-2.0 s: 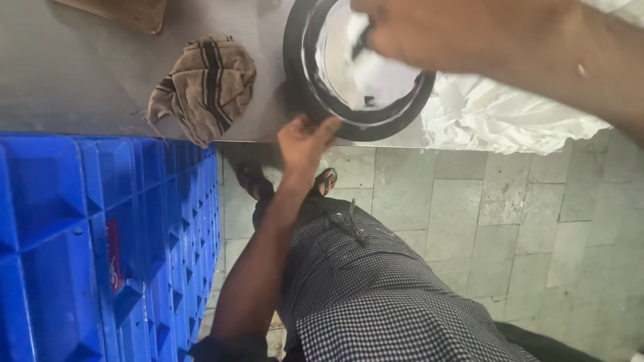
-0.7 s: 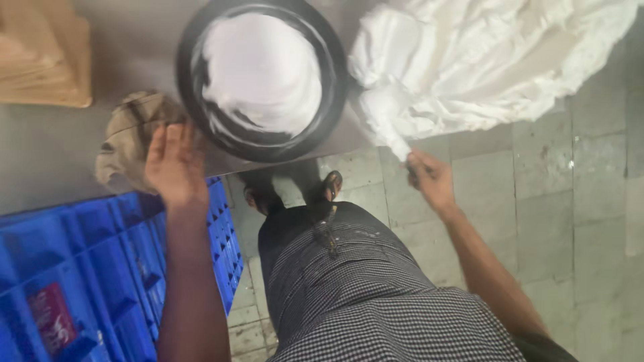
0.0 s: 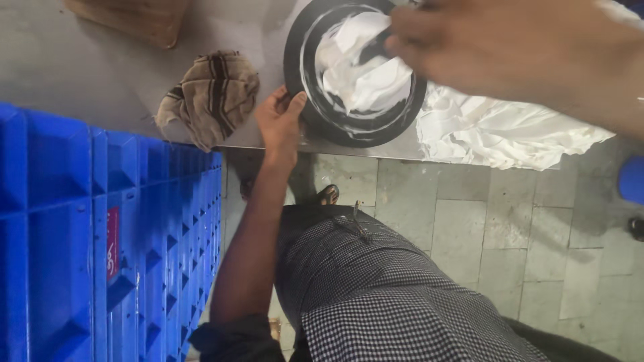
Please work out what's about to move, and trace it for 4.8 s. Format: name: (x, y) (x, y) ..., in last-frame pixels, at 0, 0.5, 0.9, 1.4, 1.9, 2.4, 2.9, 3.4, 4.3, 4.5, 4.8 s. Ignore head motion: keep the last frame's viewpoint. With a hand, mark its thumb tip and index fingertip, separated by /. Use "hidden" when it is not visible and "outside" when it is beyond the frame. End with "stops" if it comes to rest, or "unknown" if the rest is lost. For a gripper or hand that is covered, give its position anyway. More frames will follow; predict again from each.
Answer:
black cake turntable: (355, 70) (357, 70) (356, 71) (362, 68) (362, 64) (358, 64) (353, 63) (339, 70) (349, 71) stops
round frosted cake: (362, 62) (359, 68) (359, 69) (368, 66) (363, 58) (324, 38) (358, 64) (340, 65) (352, 68) stops
black-handled icing spatula: (370, 50) (368, 76) (366, 84) (348, 41) (358, 57) (384, 15) (416, 101) (429, 138) (430, 154) (417, 89) (416, 111)
left hand: (303, 98)/(297, 88) (321, 112)/(311, 104) (319, 114)/(311, 113) (342, 125)/(333, 117) (329, 109)/(309, 106) (263, 42)/(264, 48) (264, 75)/(269, 82) (270, 115)/(281, 123) (294, 55)/(296, 63) (310, 12)/(303, 31) (357, 197)/(354, 180)
right hand: (440, 43)/(418, 28) (397, 45)/(397, 44) (400, 52)/(408, 48) (400, 37)/(401, 37) (392, 29)/(401, 24) (410, 77)/(414, 67) (544, 101)/(535, 99) (416, 170)/(427, 153) (427, 180)/(413, 184) (421, 139)/(429, 116) (420, 159)/(431, 130)

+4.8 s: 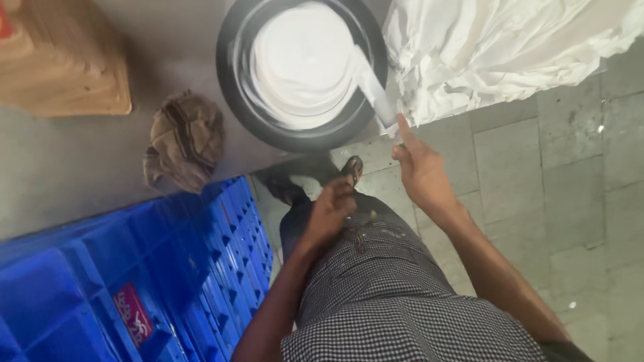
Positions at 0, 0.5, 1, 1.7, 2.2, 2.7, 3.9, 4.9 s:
black cake turntable: (302, 68) (299, 66) (294, 63) (285, 70) (293, 68) (292, 67) stops
round frosted cake: (304, 62) (304, 64) (297, 58) (289, 61) (297, 66) (294, 63) stops
black-handled icing spatula: (378, 97) (419, 132) (429, 116) (431, 114) (448, 139) (429, 166) (427, 147) (403, 122)
left hand: (349, 197)/(344, 177) (299, 149)/(286, 134) (300, 149)/(291, 142) (268, 165)/(278, 157) (254, 151)/(271, 145) (271, 144)/(271, 138) (290, 156)/(294, 156) (281, 153)/(283, 152)
right hand: (397, 148)/(402, 113) (438, 181)/(441, 153) (437, 154)/(442, 130) (437, 149)/(438, 124) (453, 183)/(457, 164) (440, 192)/(430, 196) (439, 176)/(427, 179) (418, 155)/(408, 151)

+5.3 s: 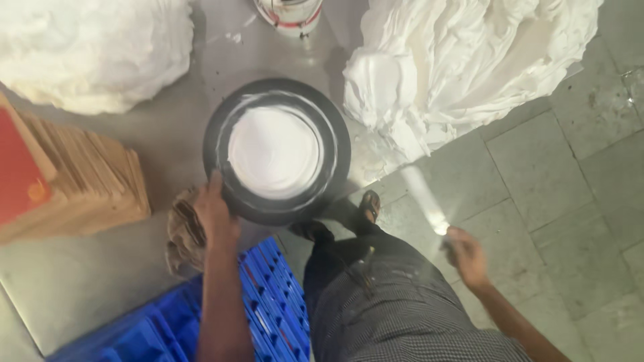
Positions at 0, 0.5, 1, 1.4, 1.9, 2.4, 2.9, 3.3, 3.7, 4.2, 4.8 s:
black-handled icing spatula: (427, 203) (449, 149) (335, 145) (328, 151) (326, 161) (322, 166) (316, 169) (316, 171) (314, 173) (422, 152) (444, 191)
left hand: (219, 171)/(222, 170) (325, 194)/(300, 181) (405, 225)/(362, 176) (402, 226)/(358, 176) (397, 227)/(356, 181) (392, 231)/(352, 187) (388, 234)/(350, 191) (385, 234)/(348, 192) (380, 233)/(346, 195) (333, 228)/(321, 216) (230, 214)/(234, 211)
right hand: (452, 230)/(440, 233) (456, 177)/(451, 155) (382, 182)/(368, 164) (378, 187)/(362, 169) (376, 193)/(359, 177) (374, 199)/(356, 183) (371, 203)/(353, 188) (368, 204)/(351, 189) (368, 207)/(350, 193) (427, 182)/(421, 164) (453, 226)/(454, 206)

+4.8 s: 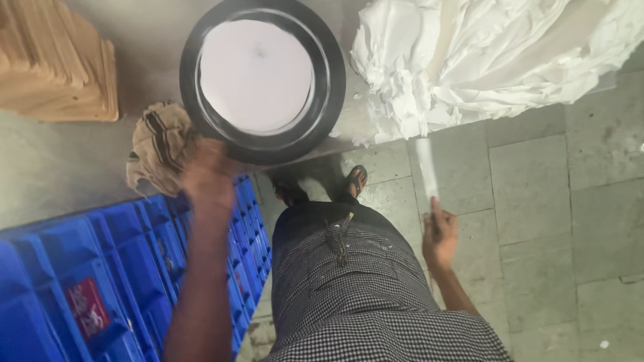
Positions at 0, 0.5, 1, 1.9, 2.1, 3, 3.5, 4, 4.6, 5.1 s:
black cake turntable: (263, 80) (276, 83) stops
round frosted cake: (257, 75) (273, 73) (267, 75) stops
black-handled icing spatula: (429, 177) (339, 96) (364, 140) (185, 183) (221, 182) (440, 70) (416, 96) (413, 66) (419, 97) (426, 90)
brown striped cloth: (161, 147) (161, 147) (161, 141) (146, 146) (124, 133) (143, 127) stops
left hand: (201, 137)/(206, 135) (196, 60)/(214, 66) (201, 145)/(153, 133) (168, 168)/(146, 149) (133, 140)/(133, 128) (170, 23)/(157, 10) outside outside outside outside
right hand: (426, 214)/(433, 194) (359, 143)/(367, 115) (387, 193)/(387, 161) (196, 190)/(199, 176) (251, 203)/(252, 191) (448, 127)/(445, 126) (432, 149)/(430, 144) (427, 125)/(429, 116) (402, 155)/(402, 151) (419, 152)/(420, 148)

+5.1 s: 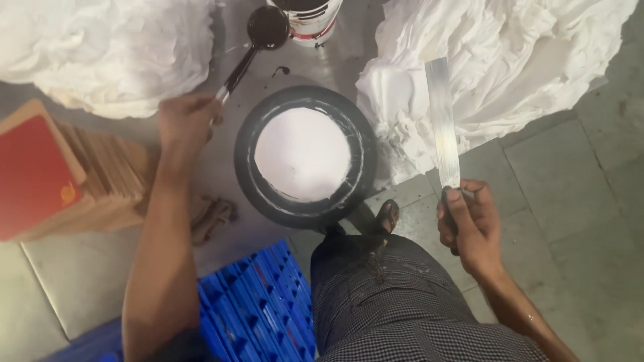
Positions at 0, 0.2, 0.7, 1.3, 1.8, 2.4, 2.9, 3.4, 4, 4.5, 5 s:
black-handled icing spatula: (444, 139) (444, 126) (434, 135) (439, 133) (439, 150) (341, 156) (351, 168) (349, 170) (349, 173) stops
chocolate-coated ladle: (252, 52) (255, 115) (281, 170) (287, 178) (264, 76) hidden hidden hidden hidden hidden hidden
left hand: (217, 103)/(219, 99) (214, 194)/(215, 185) (239, 246)/(235, 241) (243, 248)/(241, 242) (225, 148)/(235, 151) (215, 99)/(218, 99) (306, 233)/(310, 227) (305, 220)/(309, 218) (295, 221)/(298, 216) (344, 223)/(349, 223) (315, 223)/(324, 219)
right hand: (453, 193)/(451, 187) (458, 182)/(456, 176) (455, 191)/(451, 179) (458, 191)/(454, 181) (449, 202)/(446, 202) (386, 195)/(368, 172) (401, 193)/(378, 178) (396, 194)/(375, 179) (396, 195)/(375, 180) stops

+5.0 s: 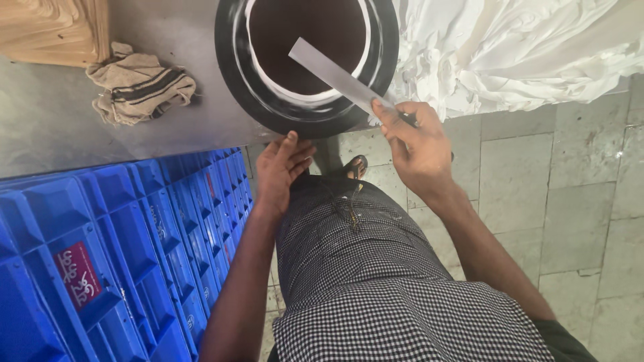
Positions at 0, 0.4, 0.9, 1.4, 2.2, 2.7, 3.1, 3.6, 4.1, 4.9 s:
black-handled icing spatula: (347, 85) (304, 106) outside outside (340, 94) (337, 96) (337, 97) (338, 97) (344, 98) (359, 102)
left hand: (291, 135)/(301, 137) (273, 133)/(292, 137) (248, 136)/(268, 135) (376, 112)/(373, 107) (232, 110)/(280, 88) (254, 122)/(301, 107) (260, 128)/(309, 114) (261, 129)/(309, 119) (263, 129)/(307, 120) (267, 131)/(308, 126)
right hand: (389, 131)/(376, 103) (357, 138)/(345, 113) outside (632, 26)/outside (403, 111)/(370, 94) (390, 110)/(359, 94) (386, 109)/(357, 94) (384, 107)/(359, 92) (393, 109)/(364, 93) (408, 111)/(385, 103)

